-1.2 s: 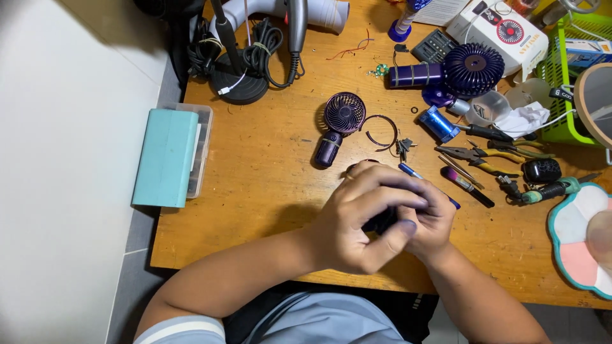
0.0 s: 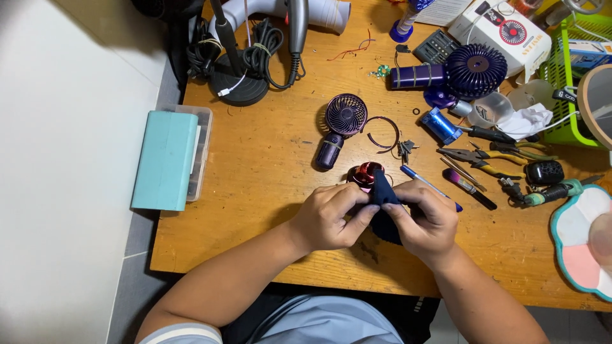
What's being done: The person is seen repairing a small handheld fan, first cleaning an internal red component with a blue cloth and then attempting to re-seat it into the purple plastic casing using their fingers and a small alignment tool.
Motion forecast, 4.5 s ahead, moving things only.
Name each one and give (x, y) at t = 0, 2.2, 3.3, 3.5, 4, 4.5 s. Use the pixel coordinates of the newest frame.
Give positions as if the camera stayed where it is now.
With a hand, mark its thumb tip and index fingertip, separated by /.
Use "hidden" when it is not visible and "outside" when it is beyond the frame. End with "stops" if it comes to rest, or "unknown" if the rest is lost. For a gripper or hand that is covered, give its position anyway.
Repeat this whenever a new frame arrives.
dark blue cloth: (384, 205) (373, 212) (401, 193) (388, 193) (376, 199) (377, 207)
right hand: (384, 200)/(389, 199) (391, 201)/(388, 194) (421, 184)/(419, 176) (400, 193)/(400, 178) (384, 193)/(378, 191) (381, 196)/(378, 190)

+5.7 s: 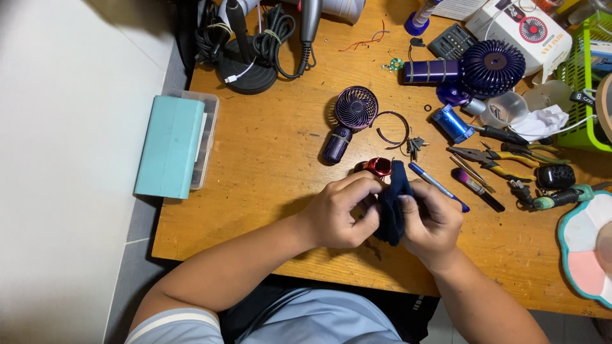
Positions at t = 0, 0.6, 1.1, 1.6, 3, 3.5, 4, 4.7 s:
dark blue cloth: (392, 203) (382, 203) (373, 188) (382, 183) (384, 195) (389, 197) (396, 187) (382, 205)
left hand: (378, 207)/(384, 197) (378, 186)/(365, 188) (372, 178)/(360, 184) (372, 186)/(369, 184) (379, 196)/(371, 196) (381, 194)/(379, 190) (388, 195)/(392, 183) (378, 188)/(378, 186)
right hand: (401, 191)/(397, 193) (389, 196)/(384, 185) (391, 193)/(378, 191) (399, 189)/(385, 184) (394, 192)/(391, 195) (401, 191)/(394, 197) (406, 184)/(398, 193) (396, 186)/(392, 185)

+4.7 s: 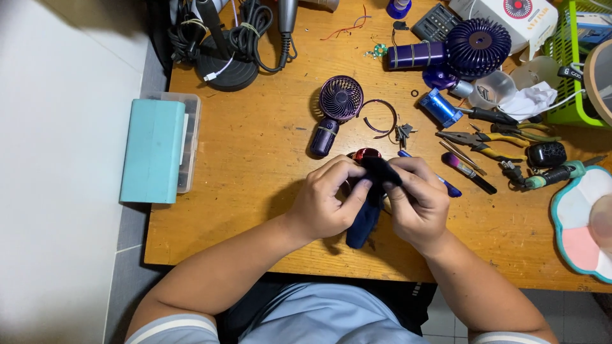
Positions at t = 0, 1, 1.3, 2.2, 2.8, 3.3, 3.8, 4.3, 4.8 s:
dark blue cloth: (371, 196) (367, 197) (366, 191) (376, 176) (374, 180) (372, 181) (367, 187) (362, 195) (368, 184)
left hand: (367, 179)/(366, 176) (368, 177)/(371, 167) (368, 175)/(373, 160) (368, 179)/(373, 142) (372, 190)/(382, 158) (372, 192)/(380, 159) (358, 178)/(369, 153) (369, 186)/(372, 177) (367, 176)/(366, 178)
right hand: (385, 175)/(381, 174) (378, 186)/(383, 171) (373, 188)/(380, 173) (390, 180)/(396, 173) (387, 179)/(387, 176) (381, 181)/(383, 180) (369, 224)/(365, 218) (387, 188)/(387, 181) (390, 167)/(383, 175)

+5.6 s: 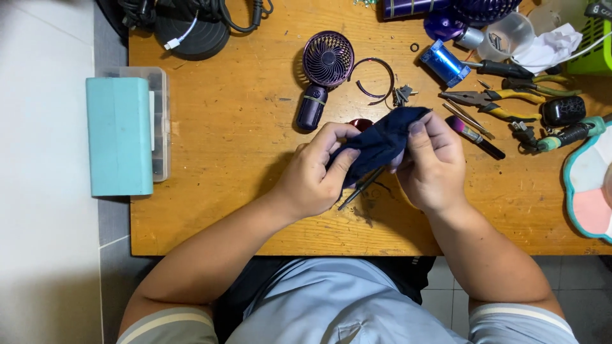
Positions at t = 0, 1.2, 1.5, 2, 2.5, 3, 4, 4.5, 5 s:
dark blue cloth: (381, 143) (360, 157) (355, 159) (356, 157) (350, 159) (364, 158) (365, 157) (357, 167) (360, 156)
left hand: (355, 149)/(361, 136) (368, 162)/(374, 153) (372, 162)/(360, 166) (367, 152)/(367, 156) (361, 141)/(361, 164) (355, 162)/(366, 152) (367, 160)/(371, 139) (352, 149)/(355, 145) (357, 151)/(355, 146)
right hand: (414, 125)/(399, 133) (398, 145)/(385, 141) (385, 156)/(374, 158) (397, 154)/(384, 155) (380, 155)/(376, 148) (379, 146)/(384, 145) (393, 141)/(381, 136) (378, 148)/(368, 142) (378, 146)/(374, 134)

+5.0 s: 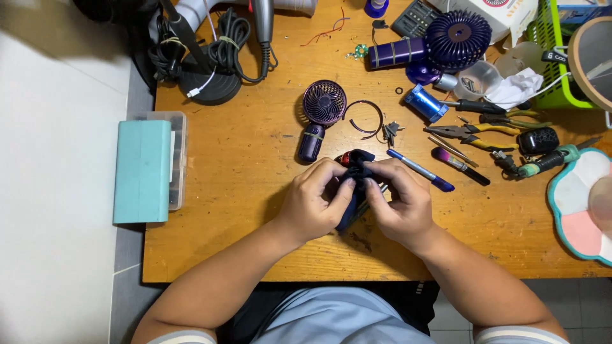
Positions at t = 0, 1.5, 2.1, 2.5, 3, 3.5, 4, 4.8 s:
dark blue cloth: (354, 183) (361, 166) (365, 166) (369, 164) (361, 174) (367, 173) (360, 174) (380, 163)
left hand: (350, 179)/(349, 175) (350, 184)/(349, 170) (352, 185)/(355, 187) (347, 194)/(350, 155) (352, 189)/(356, 179) (345, 189)/(349, 184) (343, 182)/(349, 176) (350, 188)/(356, 187)
right hand: (369, 175)/(365, 165) (365, 178)/(359, 172) (368, 175)/(364, 174) (376, 179)/(372, 183) (367, 195)/(368, 193) (384, 181)/(385, 184) (370, 188)/(371, 185) (382, 177)/(385, 181)

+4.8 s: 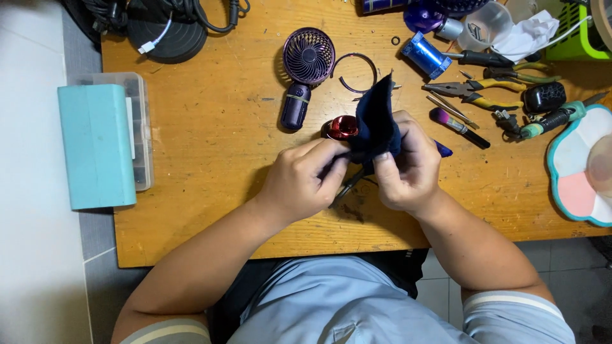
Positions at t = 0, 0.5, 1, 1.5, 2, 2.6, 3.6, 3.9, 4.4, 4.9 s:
dark blue cloth: (376, 129) (378, 130) (365, 131) (350, 123) (359, 162) (361, 171) (377, 183) (414, 162) (439, 120) (439, 120)
dark purple flat plastic cover with a hole: (352, 155) (351, 156) (346, 152) hidden hidden hidden (327, 155) (318, 135) (369, 152) (356, 144)
left hand: (342, 159)/(348, 158) (348, 161)/(350, 164) (340, 150)/(346, 145) (334, 145)/(336, 139) (342, 152)/(353, 148) (348, 181)/(360, 142) (309, 147)/(309, 143) (297, 133)/(289, 128) (352, 178)/(354, 175) (336, 157)/(327, 97)
right hand: (378, 146)/(381, 150) (377, 152)/(379, 155) (371, 149)/(373, 153) (367, 141)/(362, 126) (357, 150)/(367, 151) (361, 174)/(353, 177) (389, 169)/(388, 183) (426, 122)/(436, 149) (381, 154)/(381, 125) (371, 152)/(372, 135)

